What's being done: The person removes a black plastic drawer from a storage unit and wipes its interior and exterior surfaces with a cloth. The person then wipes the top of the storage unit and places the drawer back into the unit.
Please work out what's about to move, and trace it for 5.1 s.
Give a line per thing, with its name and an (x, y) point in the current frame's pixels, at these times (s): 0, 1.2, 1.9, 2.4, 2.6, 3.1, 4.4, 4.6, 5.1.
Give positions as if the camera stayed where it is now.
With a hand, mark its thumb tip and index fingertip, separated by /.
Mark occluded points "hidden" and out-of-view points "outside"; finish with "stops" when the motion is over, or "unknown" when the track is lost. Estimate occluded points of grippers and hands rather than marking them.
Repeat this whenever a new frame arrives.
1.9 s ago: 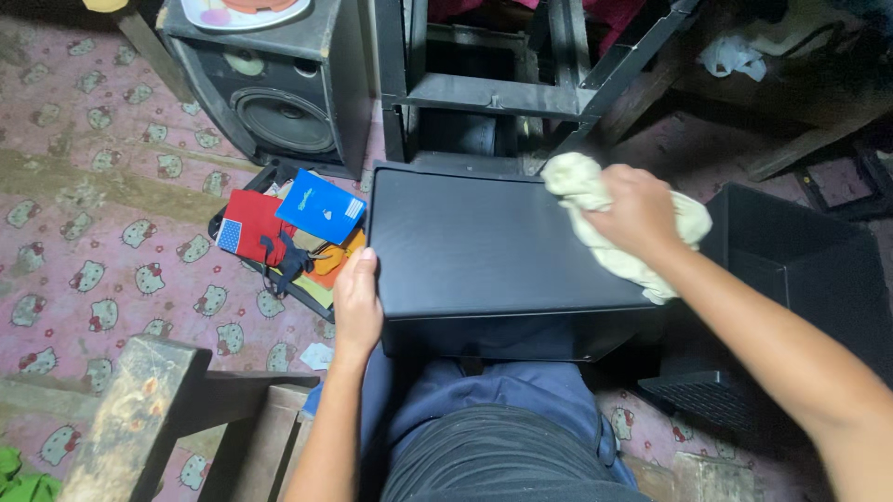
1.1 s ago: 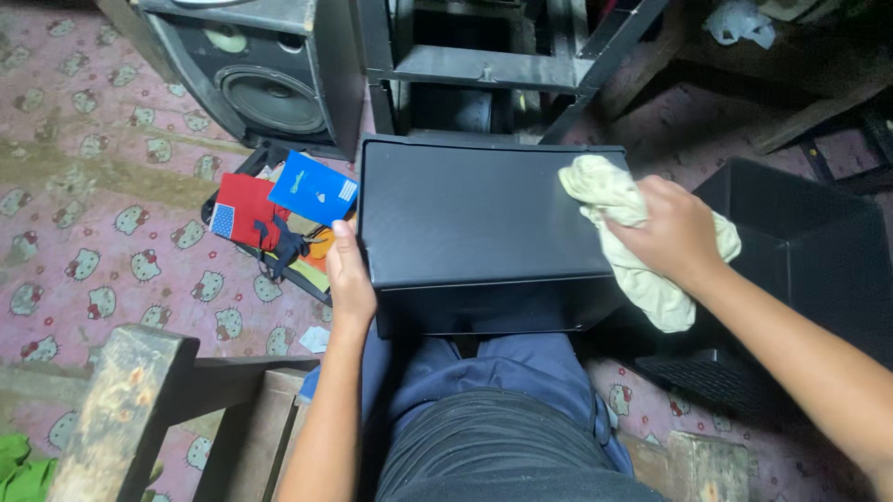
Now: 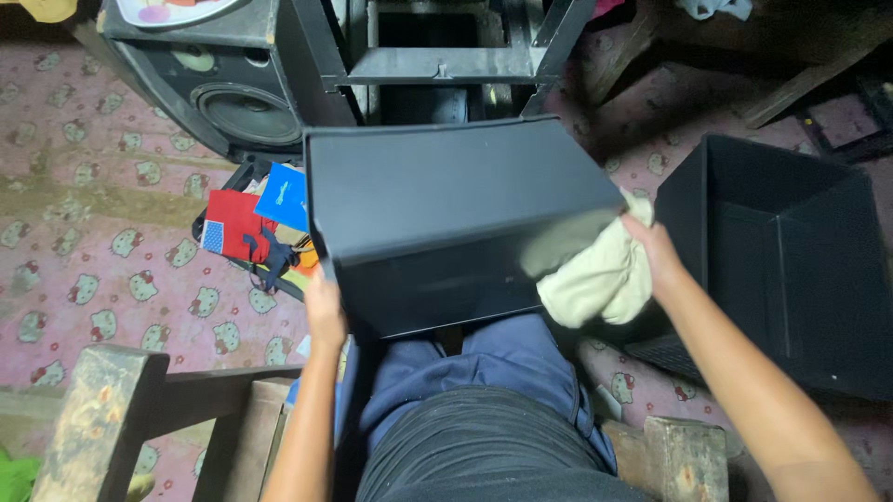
black plastic drawer: (453, 223) (494, 267) (480, 246) (475, 244) (460, 198) (441, 241) (444, 242) (434, 241) (470, 229)
pale yellow cloth: (600, 272) (424, 211) (358, 314) (661, 288) (642, 266) (623, 338) (437, 201) (563, 190) (380, 242)
left hand: (332, 275)/(332, 253) (326, 234)/(335, 231) (323, 210)/(350, 223) (315, 205)/(348, 219) (284, 232)/(301, 219) (292, 293)/(283, 270) (322, 246)/(330, 241) stops
right hand: (622, 221)/(610, 228) (427, 207)/(404, 183) (343, 371)/(316, 347) (623, 217)/(631, 220) (631, 251)/(633, 231) (613, 320)/(608, 303) (413, 196)/(412, 159) (523, 169)/(535, 148) (353, 232)/(340, 201)

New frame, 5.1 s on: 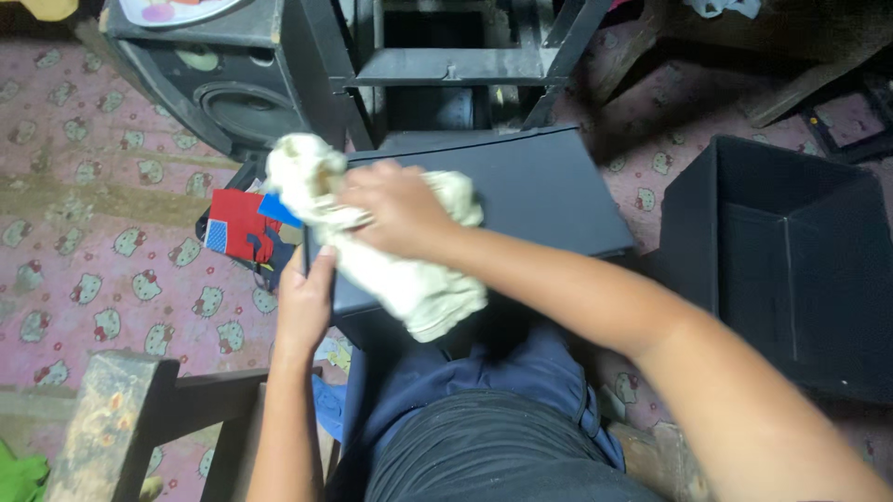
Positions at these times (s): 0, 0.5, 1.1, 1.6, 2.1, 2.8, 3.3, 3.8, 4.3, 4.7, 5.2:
black plastic drawer: (474, 230) (452, 235) (472, 233) (459, 234) (466, 236) (431, 229) (460, 187) (455, 222) (413, 185) (436, 209) (458, 209)
pale yellow cloth: (384, 244) (476, 251) (376, 300) (407, 215) (438, 218) (639, 223) (648, 214) (408, 250) (537, 162) (496, 154) (435, 199)
left hand: (325, 249)/(336, 248) (260, 265)/(325, 230) (265, 270)/(309, 230) (268, 256)/(330, 240) (291, 254)/(333, 254) (267, 257)/(300, 270) (308, 264)/(337, 253) (274, 152)/(282, 127) (244, 56)/(269, 72) (317, 53)/(333, 85) (312, 72)/(341, 82)
right hand: (356, 235)/(342, 203) (467, 260)/(448, 237) (352, 306)/(338, 279) (388, 178)/(379, 160) (402, 194)/(395, 170) (625, 174)/(632, 162) (642, 156)/(639, 117) (381, 268)/(368, 224) (495, 126)/(502, 99) (458, 107)/(466, 79) (388, 151)/(395, 106)

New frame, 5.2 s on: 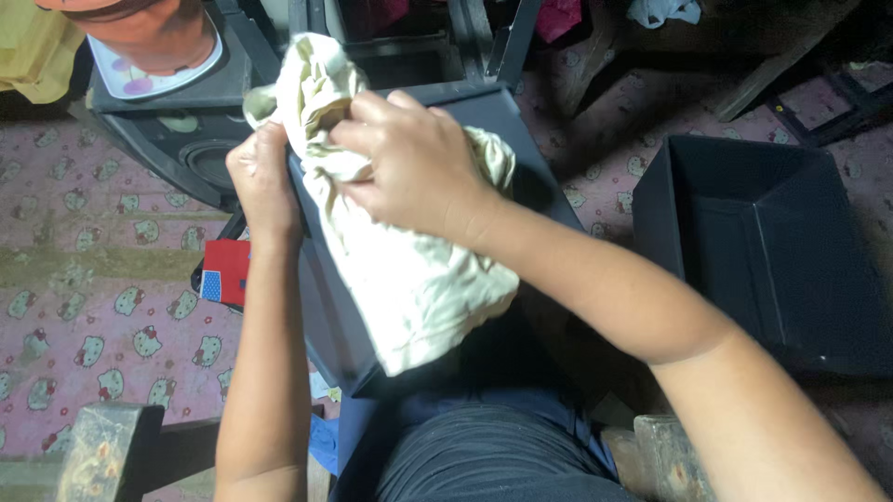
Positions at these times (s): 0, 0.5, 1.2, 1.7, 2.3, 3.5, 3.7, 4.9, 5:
black plastic drawer: (426, 230) (348, 219) (399, 297) (454, 293) (459, 290) (466, 288) (457, 288) (477, 283) (486, 281)
pale yellow cloth: (398, 223) (544, 240) (499, 269) (490, 280) (411, 356) (397, 317) (409, 362) (446, 330) (493, 307)
left hand: (274, 121)/(302, 127) (136, 136)/(166, 165) (566, 368)/(533, 351) (423, 398)/(390, 415) (421, 404)/(413, 415) (426, 408)/(424, 419) (431, 403)/(420, 412) (386, 326)/(332, 311) (374, 330)/(339, 311)
right hand: (348, 184)/(351, 144) (541, 189)/(543, 176) (504, 261)/(512, 244) (472, 262)/(479, 252) (403, 363)/(395, 346) (388, 324)/(397, 318) (416, 378)/(410, 369) (488, 326)/(469, 325) (527, 286)/(519, 278)

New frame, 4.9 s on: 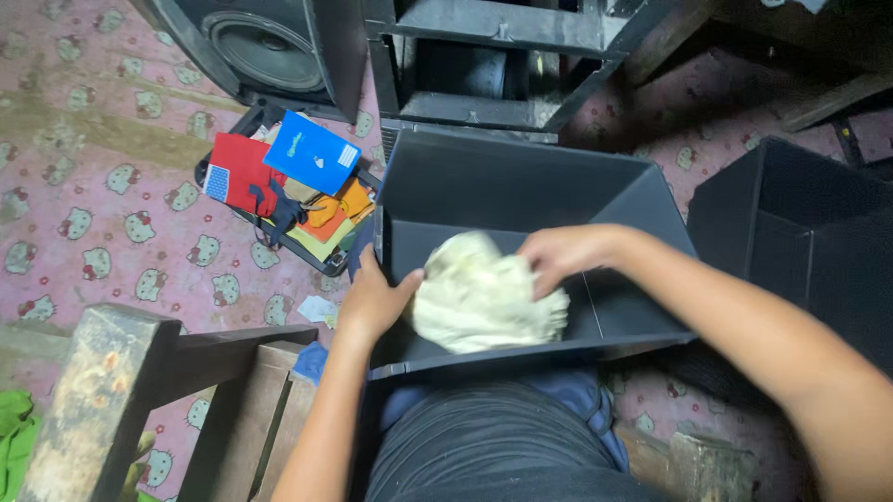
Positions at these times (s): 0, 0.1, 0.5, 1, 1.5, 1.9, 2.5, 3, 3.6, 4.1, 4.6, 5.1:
black plastic drawer: (523, 254) (531, 254) (534, 259) (538, 270) (542, 266) (544, 269) (545, 277) (541, 271) (533, 262) (439, 183) (460, 178) (554, 186)
pale yellow cloth: (486, 296) (527, 282) (500, 271) (544, 269) (451, 283) (446, 288) (455, 210) (604, 202) (522, 177) (569, 250) (531, 291) (511, 309)
left hand: (418, 275)/(363, 245) (402, 275)/(368, 246) (393, 273)/(379, 250) (391, 275)/(382, 248) (374, 259)/(379, 250) (377, 261)/(374, 248) (390, 282)/(379, 249) (386, 277)/(372, 248) (381, 279)/(370, 249) (319, 54)/outside (453, 35)/outside (526, 63)/outside
right hand: (533, 303)/(509, 296) (571, 270)/(561, 259) (491, 279)/(474, 251) (542, 272)/(538, 259) (433, 291)/(422, 266) (428, 307)/(407, 286) (442, 246)/(439, 235) (572, 222)/(568, 215) (531, 191)/(516, 180) (603, 223)/(567, 211) (527, 236)/(525, 230) (492, 271)/(502, 262)

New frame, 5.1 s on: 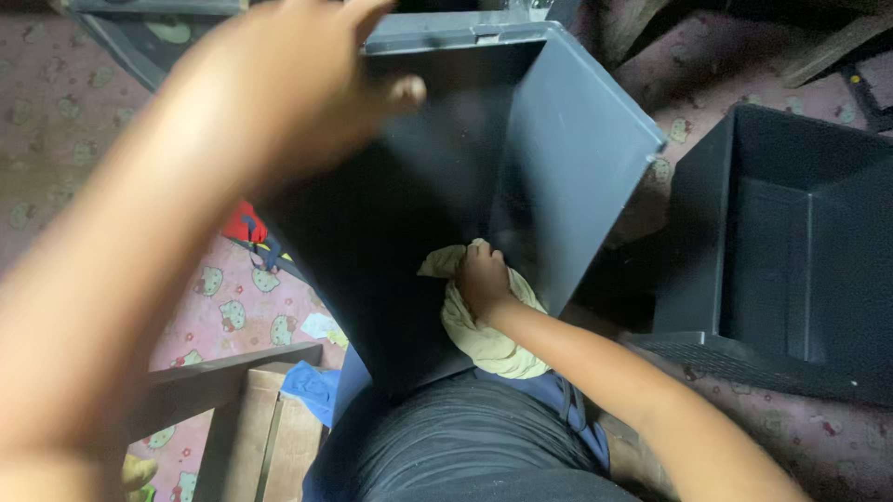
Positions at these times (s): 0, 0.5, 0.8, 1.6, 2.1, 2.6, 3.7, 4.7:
black plastic drawer: (446, 202) (417, 202) (420, 198) (451, 192) (447, 196) (450, 195) (436, 241) (407, 259)
pale yellow cloth: (486, 314) (460, 313) (441, 319) (486, 287) (487, 284) (492, 295) (446, 121) (410, 137)
left hand: (389, 86)/outside (281, 230)/(274, 260) (321, 265)/(306, 252) (349, 276)/(328, 249) (354, 269)/(335, 244) (352, 267)/(346, 255) (342, 286)/(323, 256) (296, 232)/(281, 230)
right hand: (461, 278)/(471, 267) (412, 287)/(410, 273) (369, 304)/(372, 287) (465, 258)/(463, 240) (457, 248)/(453, 243) (462, 277)/(462, 268) (341, 81)/(340, 54) (275, 74)/(296, 60)

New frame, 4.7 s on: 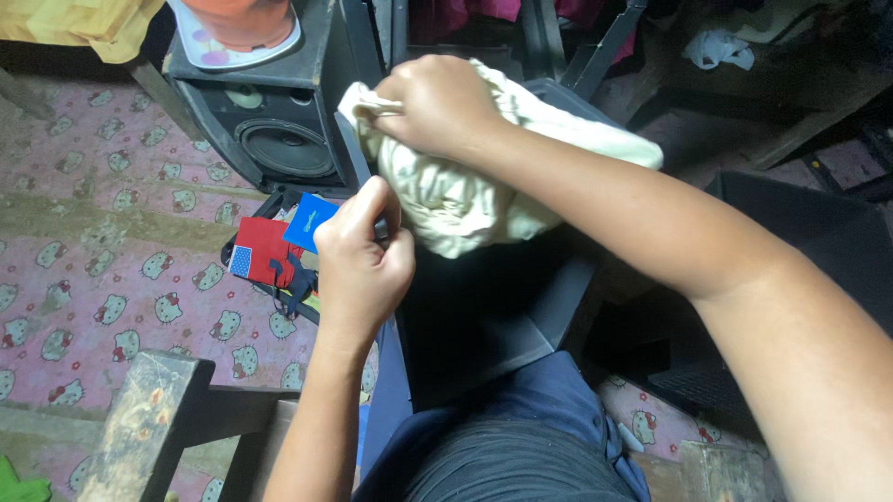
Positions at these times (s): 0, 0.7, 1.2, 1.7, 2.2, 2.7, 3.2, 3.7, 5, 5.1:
black plastic drawer: (481, 248) (474, 251) (450, 246) (456, 231) (477, 231) (474, 226) (483, 224) (494, 223) (480, 220) (489, 221)
pale yellow cloth: (467, 167) (502, 167) (510, 168) (500, 325) (452, 161) (429, 153) (414, 173) (435, 147) (472, 160) (487, 156)
left hand: (394, 226)/(387, 221) (385, 238)/(376, 229) (359, 234)/(356, 227) (355, 237)/(357, 210) (382, 248)/(333, 155) (371, 242)/(334, 144) (373, 226)/(340, 131) (389, 228)/(361, 132) (370, 231)/(347, 132) (377, 233)/(355, 136)
right hand: (370, 117)/(384, 108) (413, 120)/(425, 108) (445, 153)/(447, 126) (494, 271)/(499, 245) (481, 103)/(490, 89) (460, 117)/(462, 96) (406, 137)/(398, 116) (446, 110)/(447, 91) (517, 114)/(527, 91) (537, 107)/(555, 87)

